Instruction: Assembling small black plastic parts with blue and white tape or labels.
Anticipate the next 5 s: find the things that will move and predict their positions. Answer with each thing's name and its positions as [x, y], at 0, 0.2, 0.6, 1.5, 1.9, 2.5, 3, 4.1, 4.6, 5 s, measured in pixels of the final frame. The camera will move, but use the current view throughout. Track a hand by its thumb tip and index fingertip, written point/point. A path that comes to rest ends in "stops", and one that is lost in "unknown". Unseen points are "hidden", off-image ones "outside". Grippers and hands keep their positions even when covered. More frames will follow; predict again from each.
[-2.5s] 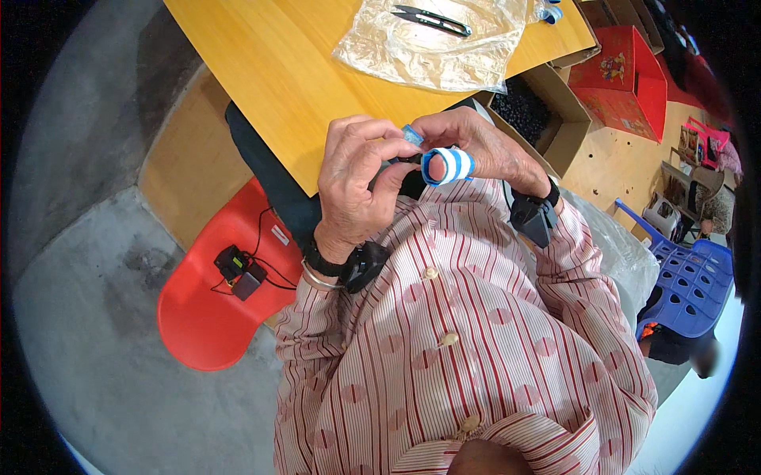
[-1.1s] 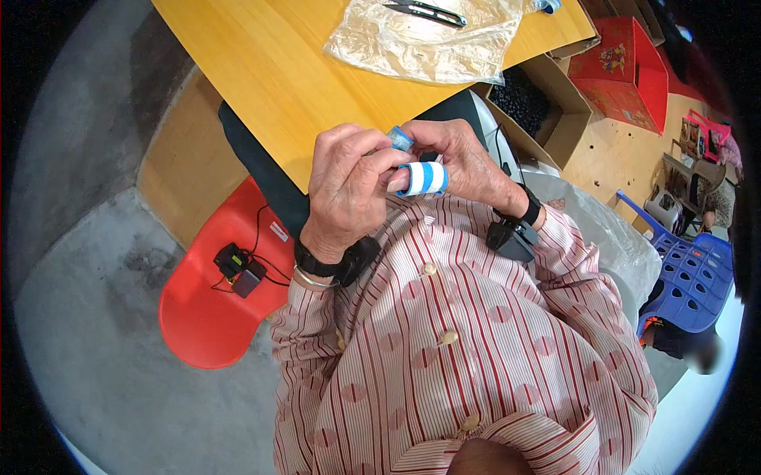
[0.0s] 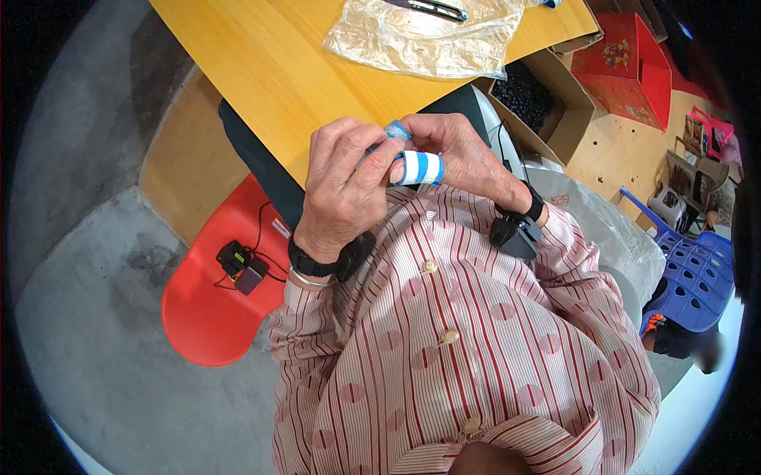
round black plastic assembly: hidden hidden hidden [392, 160] [389, 164] [390, 166] [395, 169] [447, 149] hidden hidden
left hand: [388, 163]/[397, 140] [387, 162]/[396, 142] [386, 161]/[396, 140] [422, 201]/[391, 133] [421, 204]/[387, 141] [425, 207]/[386, 143] [424, 207]/[389, 142] [454, 185]/[455, 134] [485, 133]/[504, 126] [490, 123]/[496, 122]
right hand: [389, 177]/[387, 152] [386, 174]/[386, 151] [384, 179]/[397, 154] [384, 191]/[397, 154] [383, 195]/[395, 158] [378, 199]/[396, 161] [382, 202]/[399, 161] [434, 173]/[442, 150] [495, 137]/[488, 131] [494, 126]/[485, 128]

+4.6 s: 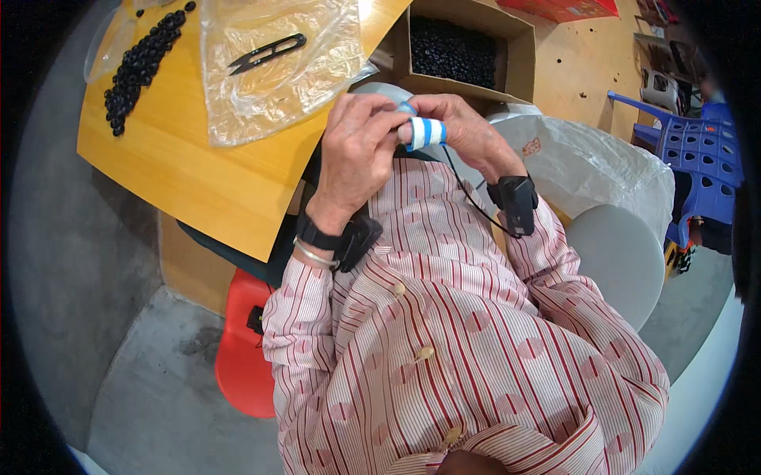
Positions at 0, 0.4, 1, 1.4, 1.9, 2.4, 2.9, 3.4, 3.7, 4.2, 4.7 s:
left hand: [389, 135]/[401, 118] [408, 111]/[414, 106] [403, 116]/[408, 110] [403, 122]/[409, 115] [406, 124]/[411, 115] [401, 123]/[413, 90] [405, 121]/[417, 100] [406, 123]/[414, 114] [406, 121]/[411, 112] [406, 121]/[408, 115] [412, 123]/[411, 114]
right hand: [397, 135]/[394, 130] [413, 113]/[410, 116] [405, 121]/[412, 121] [403, 121]/[422, 114] [415, 68]/[414, 68] [410, 71]/[409, 73] [417, 64]/[410, 79] [413, 73]/[415, 74] [411, 77]/[419, 76] [413, 75]/[421, 84] [421, 71]/[423, 88]

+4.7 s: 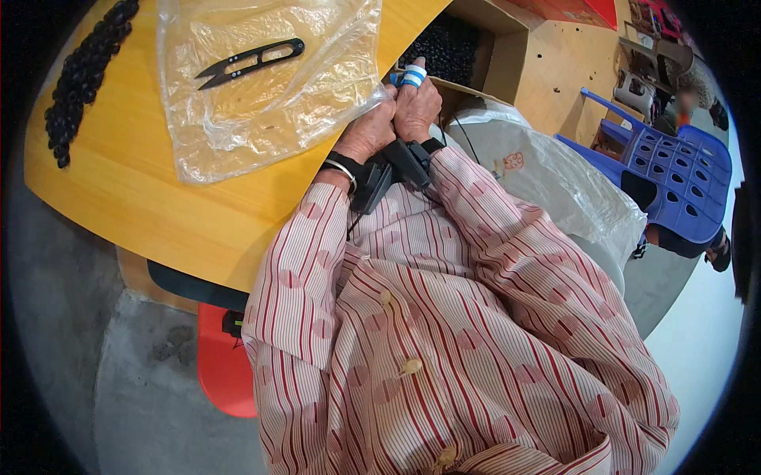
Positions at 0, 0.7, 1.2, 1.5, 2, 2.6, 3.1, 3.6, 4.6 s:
round black plastic assembly: hidden hidden hidden [413, 125] [364, 176] hidden hidden [339, 255] hidden
left hand: [392, 121]/[392, 112] [391, 119]/[391, 111] [414, 115]/[410, 103] [408, 136]/[400, 123] [349, 186]/[352, 176] [336, 242]/[333, 238] [324, 265]/[319, 267] [335, 258]/[317, 264] [280, 236]/[274, 236]
right hand: [409, 67]/[406, 83] [411, 67]/[407, 80] [465, 72]/[437, 95] [459, 97]/[419, 128] [376, 178]/[361, 173] [348, 257]/[335, 212] [335, 272]/[340, 226] [338, 269]/[354, 236] [460, 51]/[451, 35]

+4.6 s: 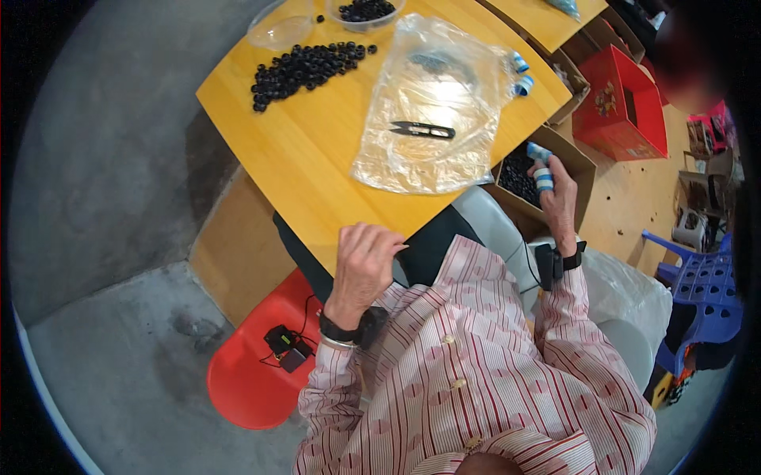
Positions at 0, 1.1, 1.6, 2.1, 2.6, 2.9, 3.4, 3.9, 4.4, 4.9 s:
round black plastic cap: hidden hidden [319, 119] [354, 183] [355, 182] [356, 181] [348, 175] [326, 199] [336, 211] [348, 217]
left hand: [398, 247]/[396, 242] [318, 94]/[306, 85] [326, 119]/[319, 117] [357, 185]/[352, 178] unknown
right hand: [538, 167]/[534, 156] [442, 117]/[443, 117] [440, 118]/[444, 118] [451, 107]/[450, 97] [449, 89]/[453, 78] [448, 86]/[451, 77] [437, 104]/[442, 92] [384, 172]/[380, 135] [366, 212]/[352, 171] [366, 223]/[351, 186]

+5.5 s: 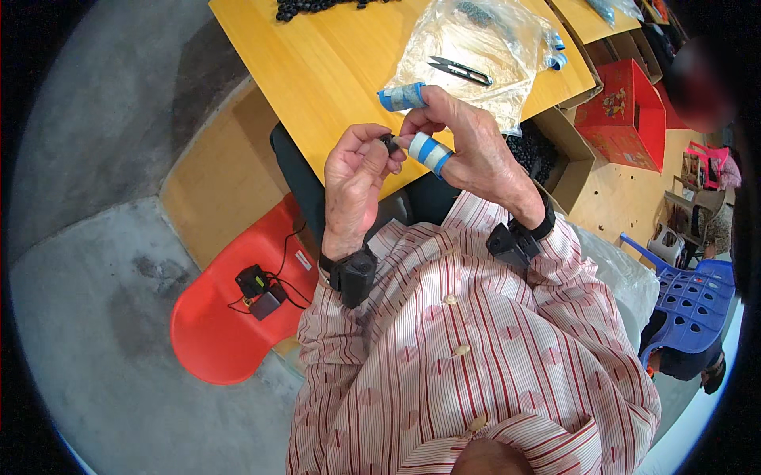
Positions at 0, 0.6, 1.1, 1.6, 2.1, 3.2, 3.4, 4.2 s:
round black plastic cap: [389, 142] [384, 139] [384, 139] [386, 142] [386, 146] [390, 153] [399, 157] [412, 164]
tiny metal spring: [394, 141] [386, 139] hidden hidden hidden [391, 153] [400, 156] hidden
small black plastic insert: hidden hidden hidden hidden hidden [409, 135] [419, 148] [434, 157]
left hand: [380, 144]/[386, 130] [383, 145]/[384, 129] [387, 148]/[385, 132] [387, 148]/[384, 137] [389, 152]/[384, 141] [390, 163]/[382, 144] [402, 168]/[393, 148] [414, 176]/[405, 155]
right hand: [412, 142]/[400, 102] [425, 135]/[406, 103] [412, 153]/[396, 127] [429, 12]/outside [413, 4]/outside [420, 139]/[401, 108] [429, 151]/[411, 118] [443, 163]/[426, 124]

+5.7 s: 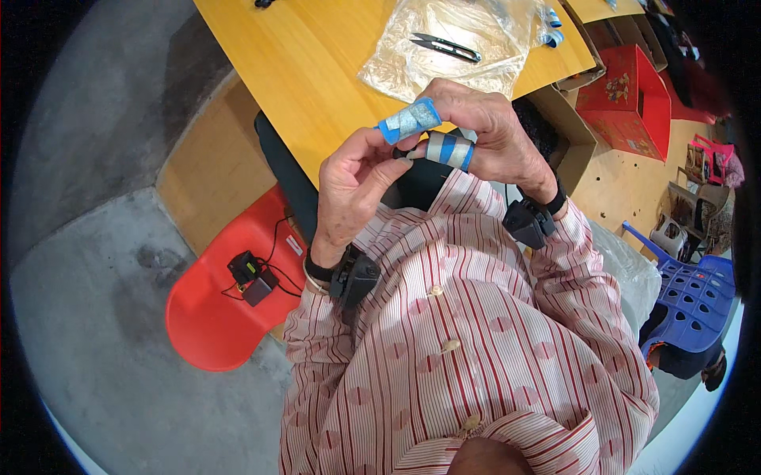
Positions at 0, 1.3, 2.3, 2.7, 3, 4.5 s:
round black plastic cap: [400, 153] [410, 159] hidden hidden hidden [412, 190]
left hand: [405, 163]/[403, 139] [408, 163]/[397, 153] [407, 175]/[409, 163] [414, 187]/[417, 171] [407, 195]/[415, 183] [394, 207]/[372, 173]
right hand: [421, 157]/[401, 127] [431, 165]/[423, 139] [426, 195]/[413, 146] [427, 217]/[410, 170] [420, 223]/[406, 184] [413, 219]/[408, 180]

